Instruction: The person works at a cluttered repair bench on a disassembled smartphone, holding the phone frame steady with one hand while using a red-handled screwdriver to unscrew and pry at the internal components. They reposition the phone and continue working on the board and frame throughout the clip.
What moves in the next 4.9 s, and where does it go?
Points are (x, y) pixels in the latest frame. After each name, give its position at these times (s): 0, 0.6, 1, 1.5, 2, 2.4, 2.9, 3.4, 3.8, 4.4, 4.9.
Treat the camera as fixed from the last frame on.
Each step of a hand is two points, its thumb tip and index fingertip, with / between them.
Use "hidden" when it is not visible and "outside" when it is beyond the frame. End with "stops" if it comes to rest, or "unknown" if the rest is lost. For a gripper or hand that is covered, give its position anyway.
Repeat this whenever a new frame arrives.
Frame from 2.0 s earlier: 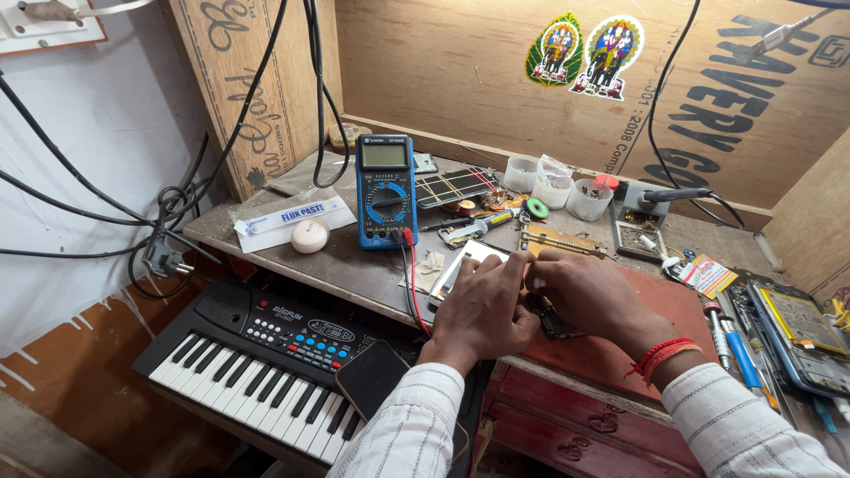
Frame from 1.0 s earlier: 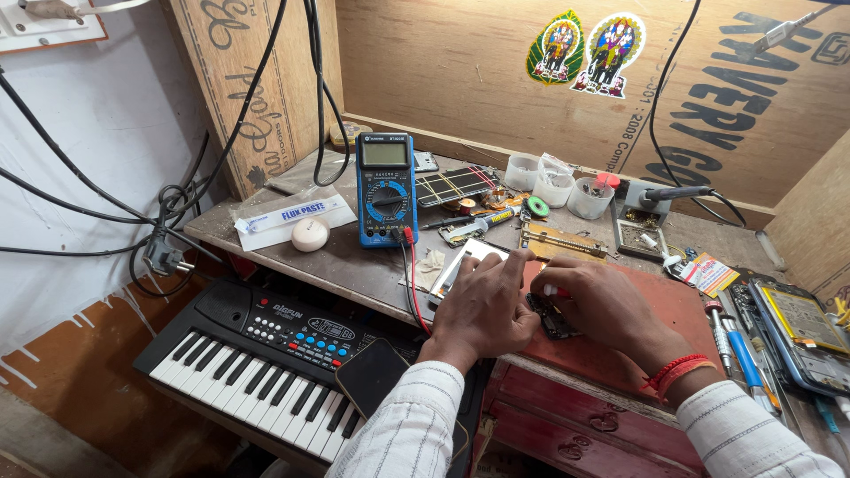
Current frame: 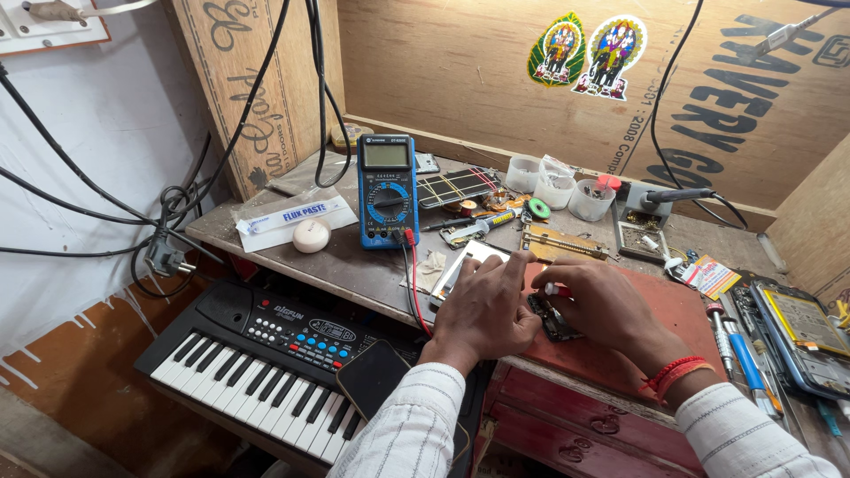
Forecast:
red-handled screwdriver: (555, 291) (557, 283) (543, 282) (544, 281) (545, 287) (544, 288) (542, 282) (595, 228) (598, 256) (574, 252) (564, 254)
right hand: (552, 300)/(539, 285) (553, 292)/(546, 286) (541, 283)/(540, 284) (541, 288)/(536, 277) (544, 294)/(536, 287) (543, 294)/(539, 291) (542, 290)/(542, 288) (591, 228)/(584, 190) (587, 246)/(619, 226) (560, 252)/(593, 223) (556, 264)/(586, 221)

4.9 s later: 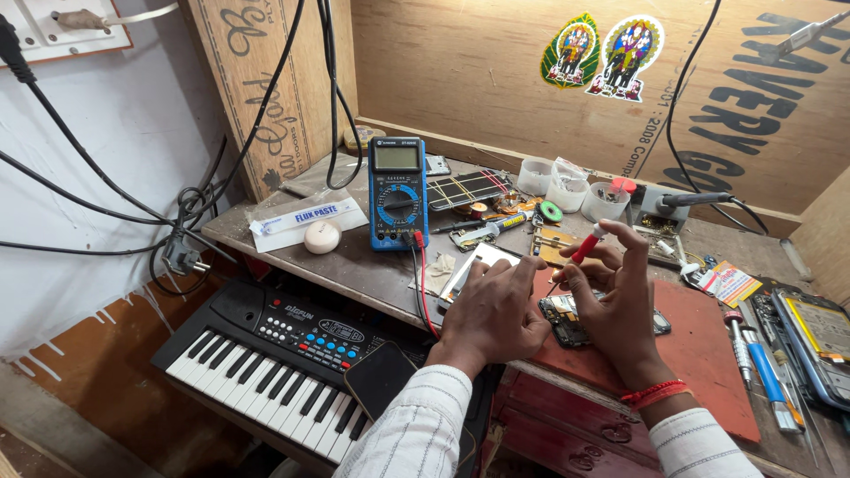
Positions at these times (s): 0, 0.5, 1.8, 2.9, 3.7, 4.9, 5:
right hand: (567, 268)/(599, 225) (565, 269)/(598, 226) (552, 274)/(582, 228) (555, 277)/(580, 235) (548, 277)/(583, 232) (551, 273)/(589, 230) (551, 272)/(592, 228)

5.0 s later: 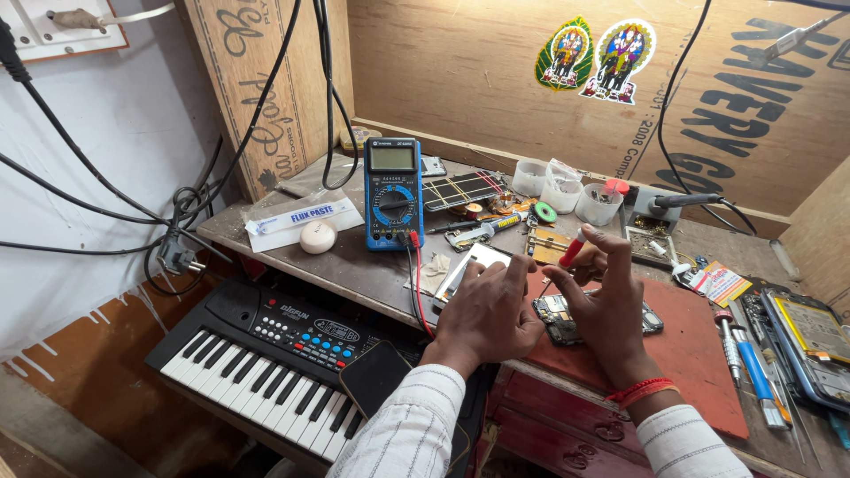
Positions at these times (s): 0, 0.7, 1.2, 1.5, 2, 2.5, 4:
red-handled screwdriver: (566, 259) (652, 249) (733, 266) (734, 317) (708, 328) (697, 328) (671, 356)
left hand: (522, 311)/(526, 269) (533, 317)/(539, 311) (534, 315)/(535, 312) (531, 311)/(533, 310) stops
right hand: (545, 272)/(586, 229) (652, 247)/(698, 225) (742, 248)/(766, 238) (704, 318)/(710, 312) (682, 332)/(685, 321) (683, 336)/(687, 326) (641, 354)/(638, 342)

